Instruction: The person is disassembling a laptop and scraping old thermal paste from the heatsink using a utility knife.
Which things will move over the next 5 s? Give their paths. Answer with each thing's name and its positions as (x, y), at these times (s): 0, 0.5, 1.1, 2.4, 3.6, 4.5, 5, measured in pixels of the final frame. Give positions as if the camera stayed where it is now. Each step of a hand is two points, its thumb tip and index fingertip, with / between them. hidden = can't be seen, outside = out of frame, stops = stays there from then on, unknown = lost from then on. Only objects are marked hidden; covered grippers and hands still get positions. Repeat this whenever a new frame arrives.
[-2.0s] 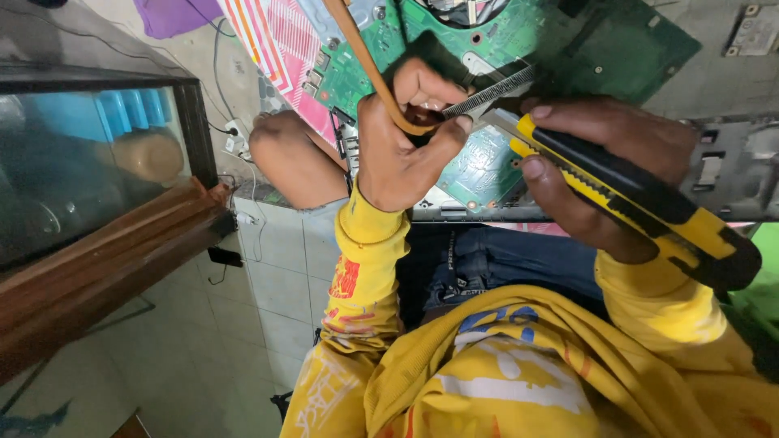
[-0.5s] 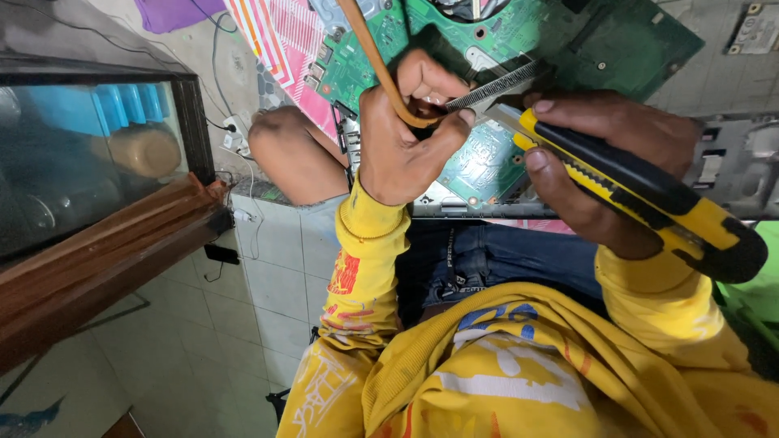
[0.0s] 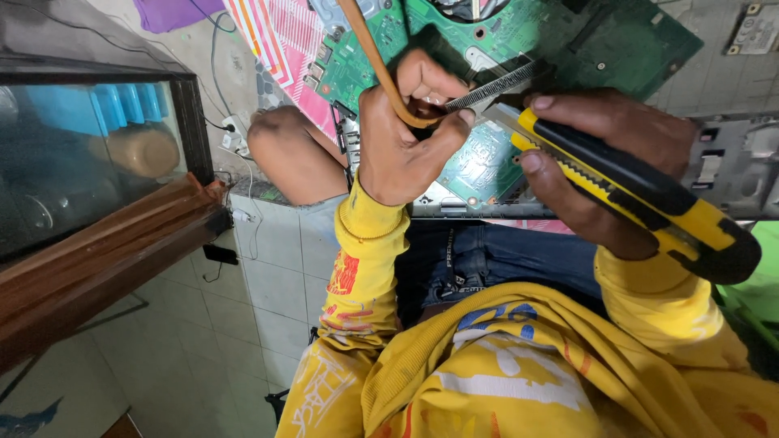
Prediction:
laptop heatsink with copper pipe: (410, 120) (404, 127) (401, 121) (418, 138) stops
yellow and black utility knife: (632, 192) (639, 191) (639, 188) (667, 182) (667, 185) (664, 176) (662, 175)
left hand: (464, 119)/(458, 100) (466, 112)/(457, 92) (460, 100)/(452, 93) (497, 127)/(495, 88) stops
right hand: (528, 159)/(539, 108) (535, 153)/(575, 100) (541, 162)/(559, 99) (556, 135)/(598, 92) (551, 139)/(594, 94) (551, 131)/(601, 81) (550, 132)/(598, 84)

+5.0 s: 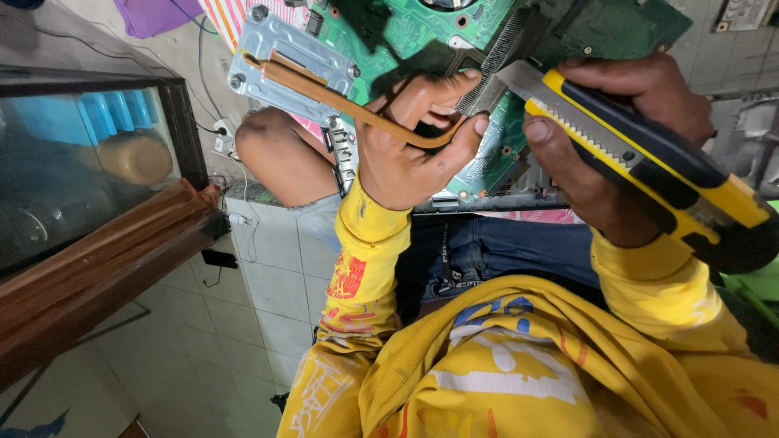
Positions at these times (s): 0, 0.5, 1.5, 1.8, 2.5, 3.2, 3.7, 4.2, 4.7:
yellow and black utility knife: (648, 165) (647, 165) (567, 200) (557, 201) (535, 216) (633, 161) (654, 139) (648, 132) (590, 168)
right hand: (532, 125)/(579, 74) (533, 123)/(581, 70) (499, 139)/(543, 109) (499, 136)/(525, 116) (488, 147)/(492, 139) (542, 108)/(577, 67) (567, 86)/(609, 20) (560, 81)/(599, 23) (537, 107)/(558, 68)

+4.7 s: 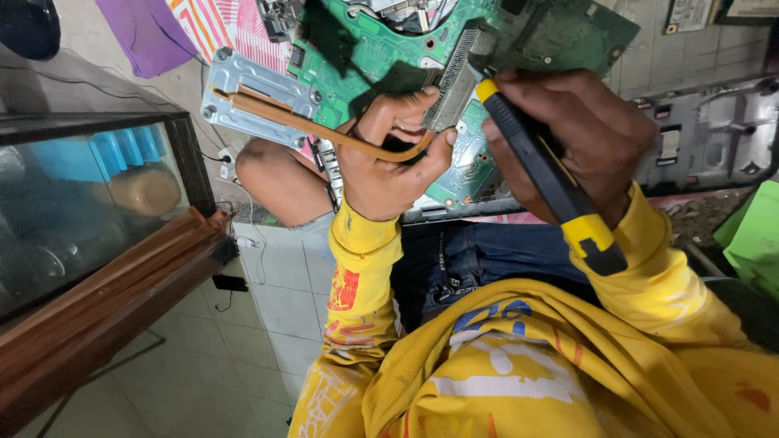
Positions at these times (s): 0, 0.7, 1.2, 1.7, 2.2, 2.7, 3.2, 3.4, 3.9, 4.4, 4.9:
yellow and black utility knife: (545, 172) (588, 144) (585, 141) (581, 139) (534, 190) (558, 176) (529, 200) (531, 207) (535, 220) (528, 202) (522, 221)
right hand: (494, 120)/(506, 86) (510, 99)/(528, 57) (505, 95)/(526, 50) (503, 95)/(524, 47) (477, 134)/(487, 102) (489, 134)/(499, 99) (470, 151)/(473, 121) (464, 159)/(467, 135) (458, 181)/(459, 159) (468, 149)/(471, 122) (452, 184)/(453, 157)

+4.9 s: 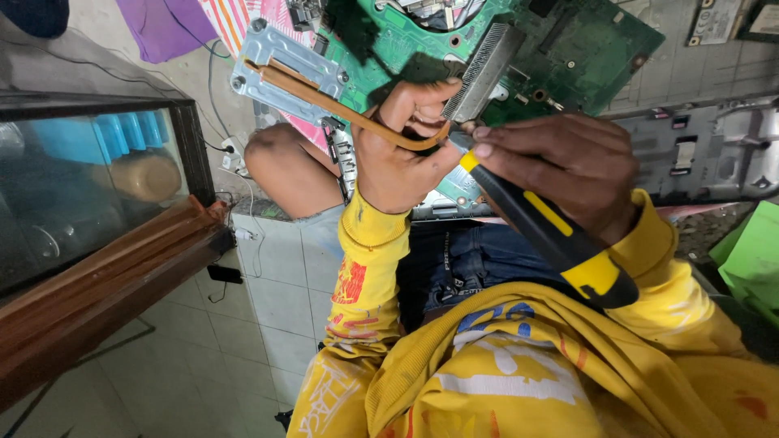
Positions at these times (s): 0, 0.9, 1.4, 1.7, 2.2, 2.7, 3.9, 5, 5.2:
yellow and black utility knife: (544, 223) (563, 188) (550, 195) (551, 192) (552, 200) (551, 202) (551, 205) (563, 212) (593, 194)
left hand: (460, 139)/(453, 88) (471, 127)/(454, 89) (469, 130)/(454, 90) (470, 130)/(455, 91) (470, 131)/(456, 90) (469, 132)/(453, 91) (467, 133)/(455, 93) (468, 134)/(455, 93) (456, 131)/(440, 96)
right hand: (475, 182)/(477, 155) (503, 137)/(513, 112) (495, 147)/(500, 116) (500, 138)/(500, 112) (493, 141)/(496, 119) (489, 141)/(492, 128) (491, 144)/(491, 137) (493, 168)/(495, 140) (531, 141)/(554, 109)

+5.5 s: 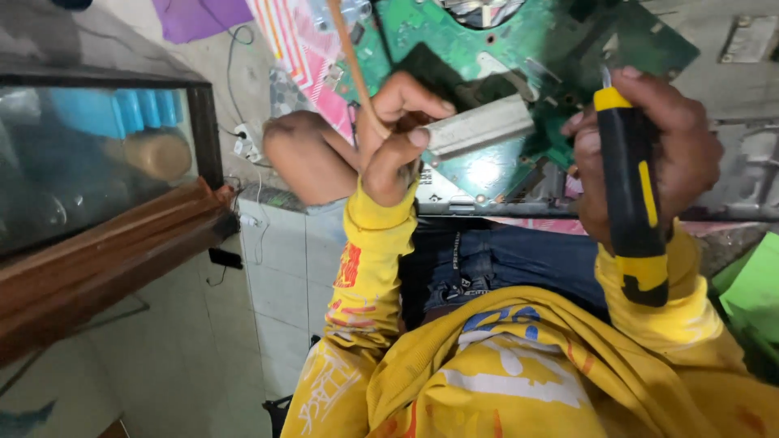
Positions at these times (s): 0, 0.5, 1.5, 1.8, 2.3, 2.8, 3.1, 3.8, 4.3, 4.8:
laptop heatsink with copper pipe: (375, 122) (378, 122) (384, 116) (388, 81) (366, 72) (352, 92) (356, 73) (346, 111) (391, 158) (393, 160)
yellow and black utility knife: (631, 189) (604, 195) (667, 210) (625, 208) (653, 200) (655, 219) (609, 213) (546, 201) (529, 196) (523, 201)
left hand: (422, 142)/(439, 113) (416, 141)/(443, 122) (423, 132)/(450, 123) (385, 94)/(436, 128) (355, 95)/(419, 123) (378, 107)/(363, 79) (351, 118)/(344, 70) (353, 89)/(354, 101) (360, 89)/(363, 112) (362, 90)/(365, 110)
right hand: (591, 132)/(623, 84) (550, 135)/(583, 92) (558, 142)/(586, 104) (545, 124)/(569, 108) (559, 129)/(593, 92) (553, 157)/(560, 122) (507, 173)/(514, 138) (464, 185)/(452, 148) (446, 175)/(441, 139) (441, 177)/(437, 142)

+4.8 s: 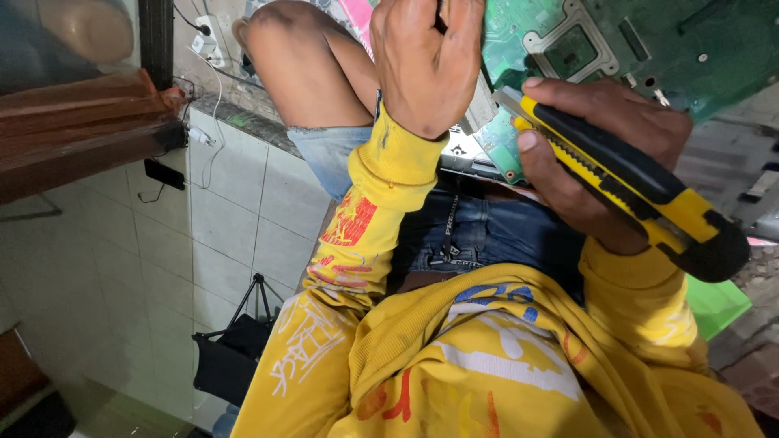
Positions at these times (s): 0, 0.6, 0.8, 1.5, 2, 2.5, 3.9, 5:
yellow and black utility knife: (624, 180) (622, 185) (630, 185) (621, 183) (616, 185) (583, 207) (628, 196) (628, 194)
left hand: outside/(458, 20) outside/(463, 9) outside/(462, 13) outside/(465, 12) outside/(464, 7) outside outside/(469, 8) outside/(465, 9)
right hand: (520, 133)/(534, 88) (526, 136)/(535, 91) (529, 135)/(542, 90) (524, 141)/(529, 93) (519, 142)/(521, 99) (512, 149)/(505, 115) (526, 139)/(537, 107) (526, 138)/(536, 110)

